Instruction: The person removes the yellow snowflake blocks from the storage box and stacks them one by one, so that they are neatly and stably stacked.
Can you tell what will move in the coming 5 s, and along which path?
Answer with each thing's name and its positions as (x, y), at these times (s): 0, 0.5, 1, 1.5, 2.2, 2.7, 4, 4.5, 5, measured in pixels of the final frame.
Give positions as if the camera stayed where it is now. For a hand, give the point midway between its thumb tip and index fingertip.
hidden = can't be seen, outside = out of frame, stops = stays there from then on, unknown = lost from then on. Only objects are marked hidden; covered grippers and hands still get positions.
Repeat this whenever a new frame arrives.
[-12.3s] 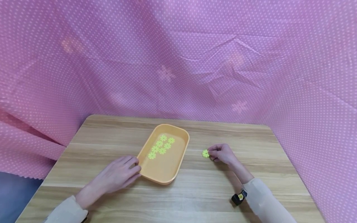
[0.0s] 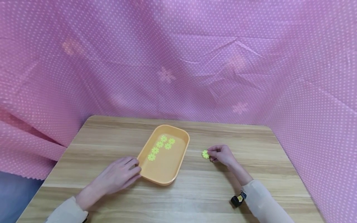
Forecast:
right hand: (205, 152) (203, 154) (203, 150) (195, 144) (174, 143) (161, 148) (150, 154) (149, 155) (147, 158)

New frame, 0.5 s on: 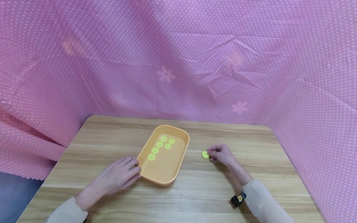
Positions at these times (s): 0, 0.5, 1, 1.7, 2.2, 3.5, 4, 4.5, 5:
right hand: (205, 152) (204, 148) (197, 142) (176, 141) (163, 146) (152, 153) (151, 154) (149, 158) (149, 162)

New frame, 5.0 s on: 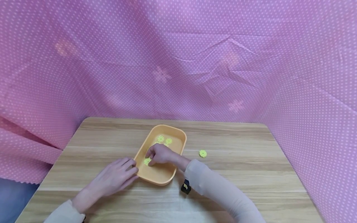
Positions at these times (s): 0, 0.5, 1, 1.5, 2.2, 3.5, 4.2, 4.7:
yellow snowflake block: (147, 162) (148, 161) (150, 161) (152, 157) (159, 153) (182, 144) (195, 144) (201, 148)
right hand: (146, 162) (146, 162) (148, 160) (150, 155) (157, 151) (182, 142) (195, 144) (202, 147)

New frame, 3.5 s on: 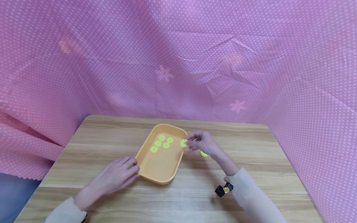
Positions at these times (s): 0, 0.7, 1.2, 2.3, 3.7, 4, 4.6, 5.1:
yellow snowflake block: (184, 143) (196, 144) (203, 148) (204, 152) stops
right hand: (183, 141) (196, 143) (203, 146) (203, 151) (203, 151) (203, 151) (201, 144) (187, 141)

